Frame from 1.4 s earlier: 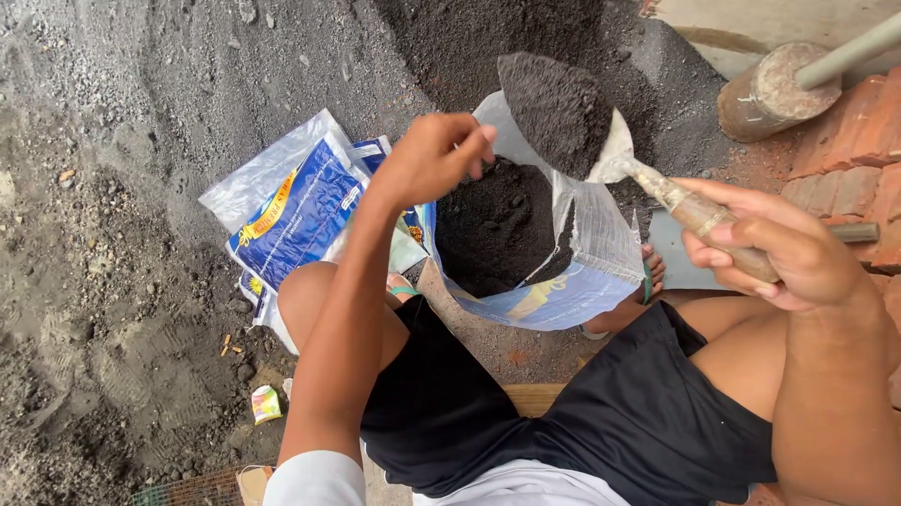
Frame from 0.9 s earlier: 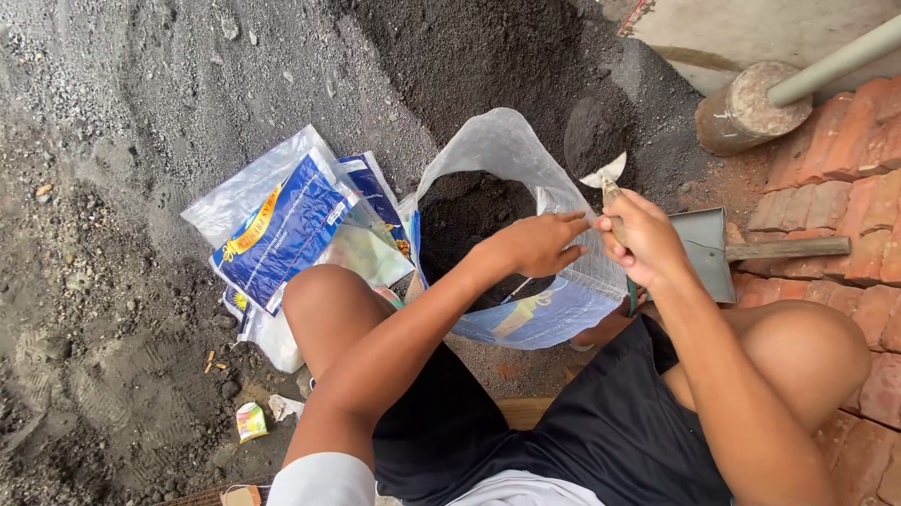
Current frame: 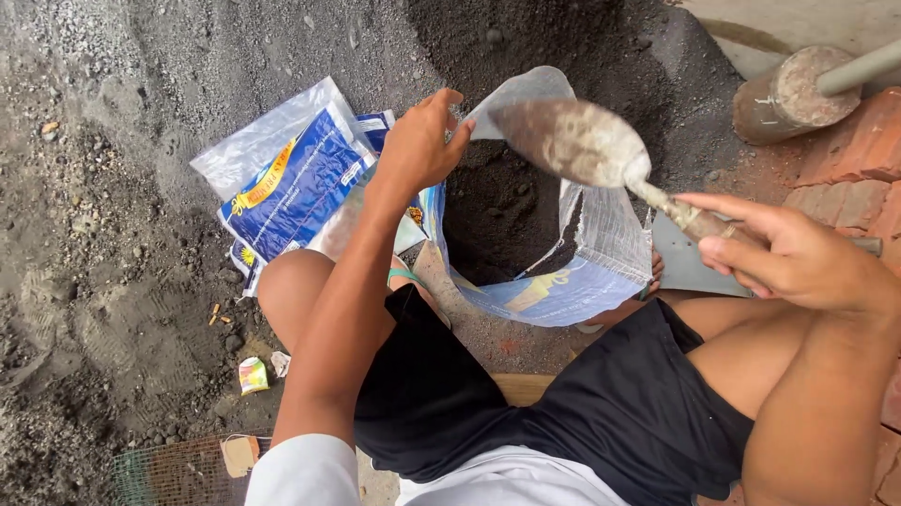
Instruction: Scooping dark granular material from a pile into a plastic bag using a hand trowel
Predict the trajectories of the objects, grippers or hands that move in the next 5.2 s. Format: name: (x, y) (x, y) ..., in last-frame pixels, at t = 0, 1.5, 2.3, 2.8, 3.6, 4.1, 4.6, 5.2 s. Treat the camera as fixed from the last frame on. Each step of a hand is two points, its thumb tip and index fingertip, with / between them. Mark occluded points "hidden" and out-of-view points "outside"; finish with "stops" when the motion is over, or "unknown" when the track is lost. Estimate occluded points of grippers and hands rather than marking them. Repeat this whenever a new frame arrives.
metal hand trowel with wooden handle: (626, 171) (520, 230) (540, 193) (509, 238) (532, 232) (569, 198) (691, 138) (636, 142)
left hand: (472, 121)/(458, 100) (604, 163)/(621, 145) (512, 109)/(506, 45) (449, 123)/(435, 141) (609, 167)/(651, 139) (448, 124)/(454, 137) (567, 129)/(535, 146) (583, 158)/(586, 151)
right hand: (708, 249)/(673, 198) (535, 258)/(539, 234) (542, 224)/(556, 221) (504, 260)/(523, 282) (551, 252)/(548, 241) (642, 238)/(601, 203) (794, 199)/(746, 154) (637, 152)/(630, 150)

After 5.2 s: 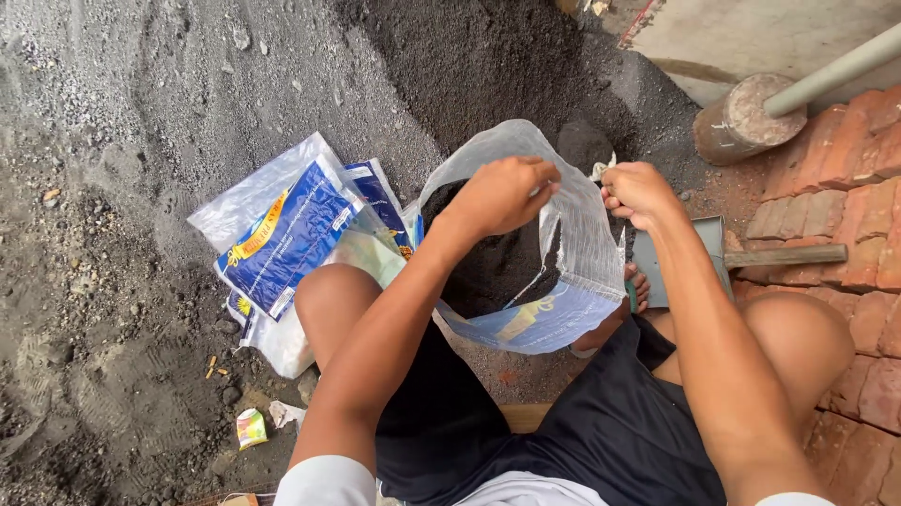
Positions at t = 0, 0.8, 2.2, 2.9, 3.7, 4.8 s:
metal hand trowel with wooden handle: (602, 171) (598, 156) (507, 202) (514, 249) (531, 236) (498, 257)
left hand: (550, 190)/(553, 184) (433, 144)/(418, 166) (476, 130)/(481, 134) (562, 202)/(586, 153) (492, 154)/(477, 104) (459, 156)/(443, 171)
right hand: (604, 180)/(598, 179) (669, 216)/(648, 173) (527, 234)/(533, 223) (528, 276)/(535, 268) (560, 297)/(538, 250) (497, 278)/(512, 268)

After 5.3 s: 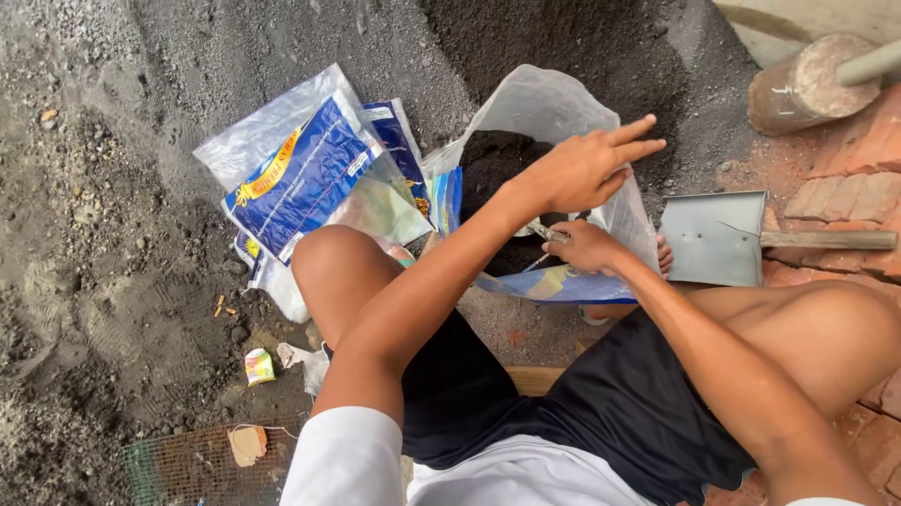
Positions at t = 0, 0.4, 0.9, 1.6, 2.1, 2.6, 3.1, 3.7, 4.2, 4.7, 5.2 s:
metal hand trowel with wooden handle: (536, 228) (547, 192) (696, 111) outside (660, 96) (551, 170) (528, 175) (510, 210) (523, 207) (591, 194) (686, 98)
left hand: (621, 172)/(657, 146) (499, 57)/(506, 27) (478, 114)/(463, 131) (601, 147)/(613, 118) (486, 87)/(480, 101) (511, 82)/(504, 88) (485, 46)/(477, 64) (630, 187)/(654, 164) (560, 103)/(576, 36) (461, 81)/(446, 99) (618, 184)/(635, 110)
right hand: (548, 241)/(552, 229) (597, 224)/(573, 200) (797, 164)/(744, 132) (688, 42)/(701, 28) (707, 181)/(701, 120) (598, 218)/(568, 180) (554, 233)/(539, 191) (519, 245)/(519, 235) (544, 245)/(543, 219) (669, 241)/(635, 206) (730, 175)/(712, 125)

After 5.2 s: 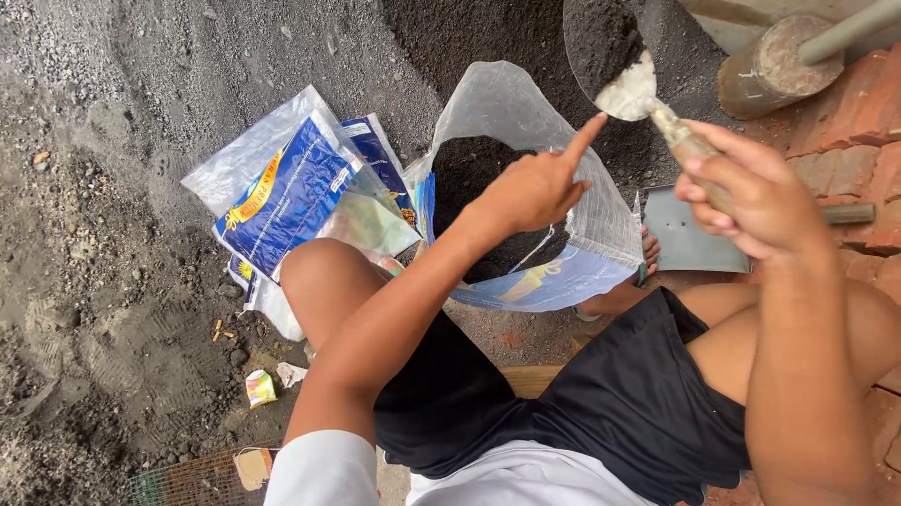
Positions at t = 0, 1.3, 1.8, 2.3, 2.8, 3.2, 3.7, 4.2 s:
metal hand trowel with wooden handle: (642, 98) (569, 189) (529, 167) (517, 207) (489, 181) (468, 162) (540, 161) (523, 185)
left hand: (588, 185)/(598, 113) (443, 112)/(431, 110) (486, 81)/(481, 94) (481, 70)/(472, 90) (549, 110)/(559, 53) (572, 113)/(561, 113) (503, 97)/(492, 59) (510, 118)/(515, 118)
right hand: (690, 168)/(671, 122) (635, 217)/(615, 198) (555, 217)/(543, 176) (555, 251)/(529, 217) (520, 184)/(509, 175) (524, 210)/(517, 223) (567, 193)/(550, 167) (550, 228)/(525, 191)

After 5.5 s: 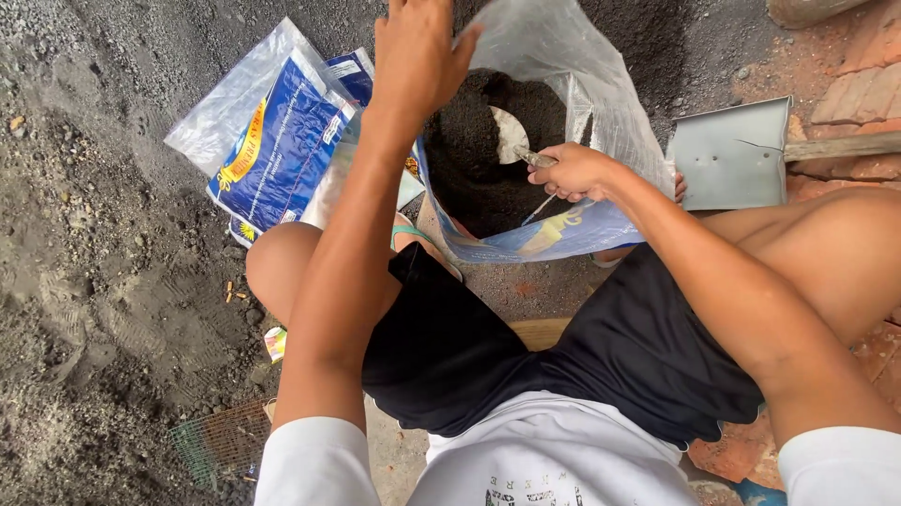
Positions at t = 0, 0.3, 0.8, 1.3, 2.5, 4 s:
metal hand trowel with wooden handle: (515, 145) (517, 121) (628, 65) (668, 4) (567, 123) (522, 125)
left hand: (461, 23)/(448, 33) (443, 2)/(421, 10) outside/(421, 9) (658, 168)/(645, 104) (489, 25)/outside (493, 32)/(491, 67)
right hand: (530, 180)/(533, 171) (561, 153)/(555, 130) (772, 114)/(697, 92) (686, 66)/(699, 61) (602, 170)/(603, 141) (563, 167)/(548, 149)

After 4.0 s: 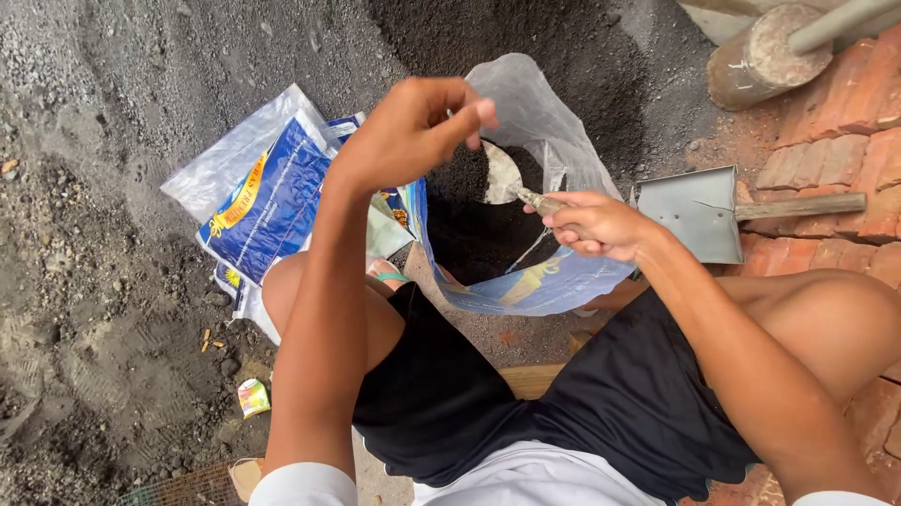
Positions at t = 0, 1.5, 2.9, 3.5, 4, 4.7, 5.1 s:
metal hand trowel with wooden handle: (510, 184) (626, 85) (503, 207) (499, 238) (539, 186) (514, 194) (491, 227)
left hand: (492, 110)/(488, 136) (425, 107)/(410, 129) (482, 91)/(462, 88) (469, 108)/(452, 126) (473, 106)/(452, 109) (513, 63)/(503, 74) (463, 95)/(473, 98)
right hand: (547, 221)/(532, 205) (698, 170)/(672, 127) (538, 233)/(520, 209) (525, 258)/(517, 237) (563, 209)/(562, 190) (520, 242)/(527, 219) (488, 260)/(506, 236)

